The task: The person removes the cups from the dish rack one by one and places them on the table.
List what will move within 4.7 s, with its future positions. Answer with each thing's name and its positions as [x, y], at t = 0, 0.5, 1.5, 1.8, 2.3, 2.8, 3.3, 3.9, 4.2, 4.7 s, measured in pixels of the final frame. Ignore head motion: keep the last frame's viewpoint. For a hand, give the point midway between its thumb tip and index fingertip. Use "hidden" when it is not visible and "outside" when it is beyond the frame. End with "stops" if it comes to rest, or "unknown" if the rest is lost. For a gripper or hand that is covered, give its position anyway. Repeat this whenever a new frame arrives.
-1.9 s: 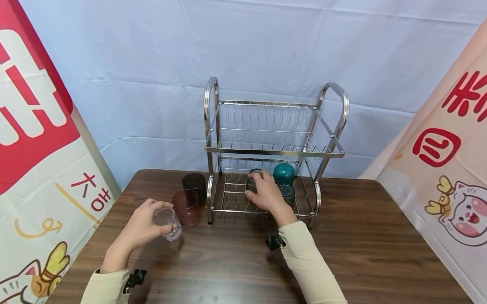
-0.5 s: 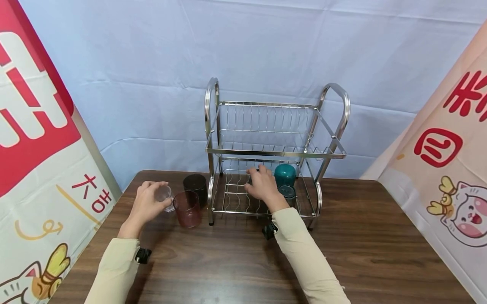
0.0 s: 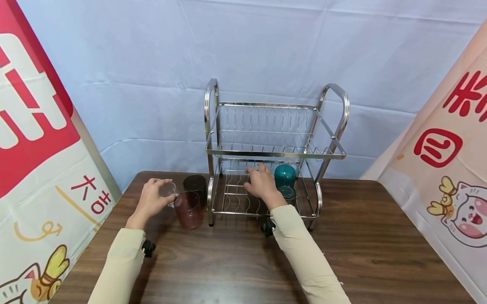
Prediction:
smoky gray glass cup: [253, 182] [253, 182] [253, 179] [253, 179] [253, 179] [251, 180] [253, 183] [254, 187] [254, 192] [254, 195]
left hand: [179, 188] [181, 188] [186, 190] [186, 190] [179, 192] [174, 200] [174, 204] [181, 207] [184, 208] [195, 212]
right hand: [251, 176] [253, 176] [253, 178] [254, 178] [252, 176] [251, 178] [253, 182] [255, 186] [255, 188] [255, 190]

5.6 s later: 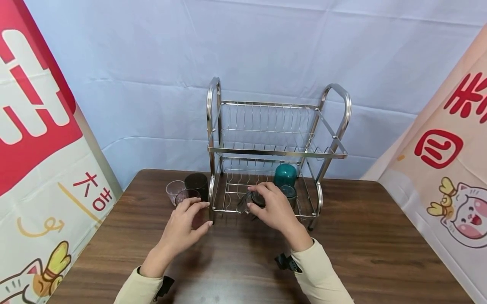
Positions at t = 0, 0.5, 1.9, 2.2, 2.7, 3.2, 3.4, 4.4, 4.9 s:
smoky gray glass cup: [251, 203] [247, 211] [232, 217] [230, 215] [221, 214] [208, 224] [203, 226] [184, 229] [171, 227]
left hand: [215, 213] [223, 213] [231, 218] [228, 217] [221, 216] [214, 223] [209, 225] [192, 225] [180, 221]
right hand: [254, 196] [255, 202] [252, 205] [251, 205] [253, 206] [264, 205] [268, 204] [277, 198] [279, 196]

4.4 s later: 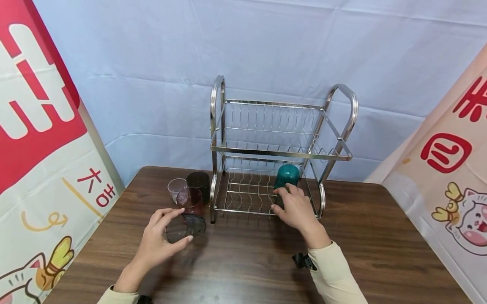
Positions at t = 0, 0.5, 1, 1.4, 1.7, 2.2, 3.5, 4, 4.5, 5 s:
smoky gray glass cup: [186, 227] [173, 225] [164, 218] [163, 212] [165, 208] stops
left hand: [193, 224] [182, 220] [175, 211] [174, 205] [175, 202] [177, 198] [182, 199] [181, 199] [178, 199] [184, 204]
right hand: [279, 199] [282, 197] [282, 195] [282, 192] [283, 191] [285, 191] [282, 192] [282, 192] [283, 187] [281, 187]

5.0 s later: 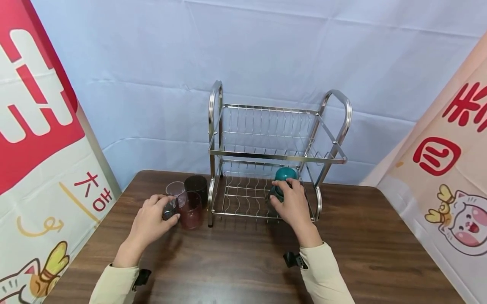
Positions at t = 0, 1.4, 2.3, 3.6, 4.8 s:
smoky gray glass cup: [277, 196] [250, 211] [231, 220] [198, 234] [173, 240]
left hand: [182, 207] [219, 217] [228, 224] [206, 230] [184, 234]
right hand: [278, 189] [263, 202] [246, 210] [268, 202] [284, 186]

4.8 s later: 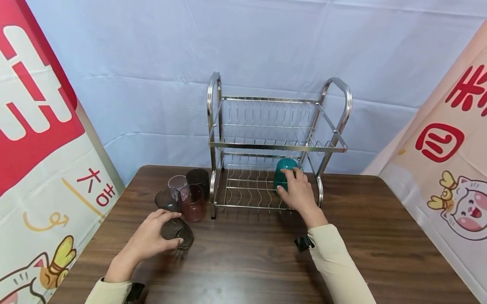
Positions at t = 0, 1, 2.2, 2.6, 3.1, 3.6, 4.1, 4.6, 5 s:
smoky gray glass cup: [177, 233] [164, 225] [165, 225] [164, 225] [160, 224] [156, 224] stops
teal cup: [285, 173] [282, 175] [281, 175] [281, 175] [278, 177] [276, 181] [273, 183] [273, 186] [269, 192]
left hand: [187, 227] [174, 217] [177, 216] [177, 216] [184, 212] [199, 208] [213, 205] [224, 202] [228, 198]
right hand: [285, 178] [284, 168] [285, 165] [284, 164] [282, 167] [282, 170] [282, 173] [285, 177] [286, 183]

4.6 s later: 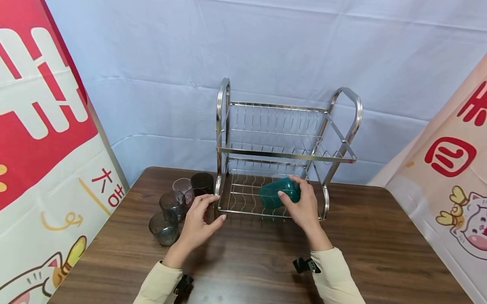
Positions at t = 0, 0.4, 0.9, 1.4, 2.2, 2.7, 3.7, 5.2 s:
teal cup: [279, 193] [275, 199] [268, 203] [255, 207] [246, 213] [229, 220] [201, 228] [197, 226]
left hand: [228, 207] [233, 203] [243, 205] [249, 206] [243, 213] [230, 218] [210, 223] [206, 217]
right hand: [291, 185] [292, 190] [287, 194] [278, 197] [275, 203] [269, 211] [247, 222] [226, 232]

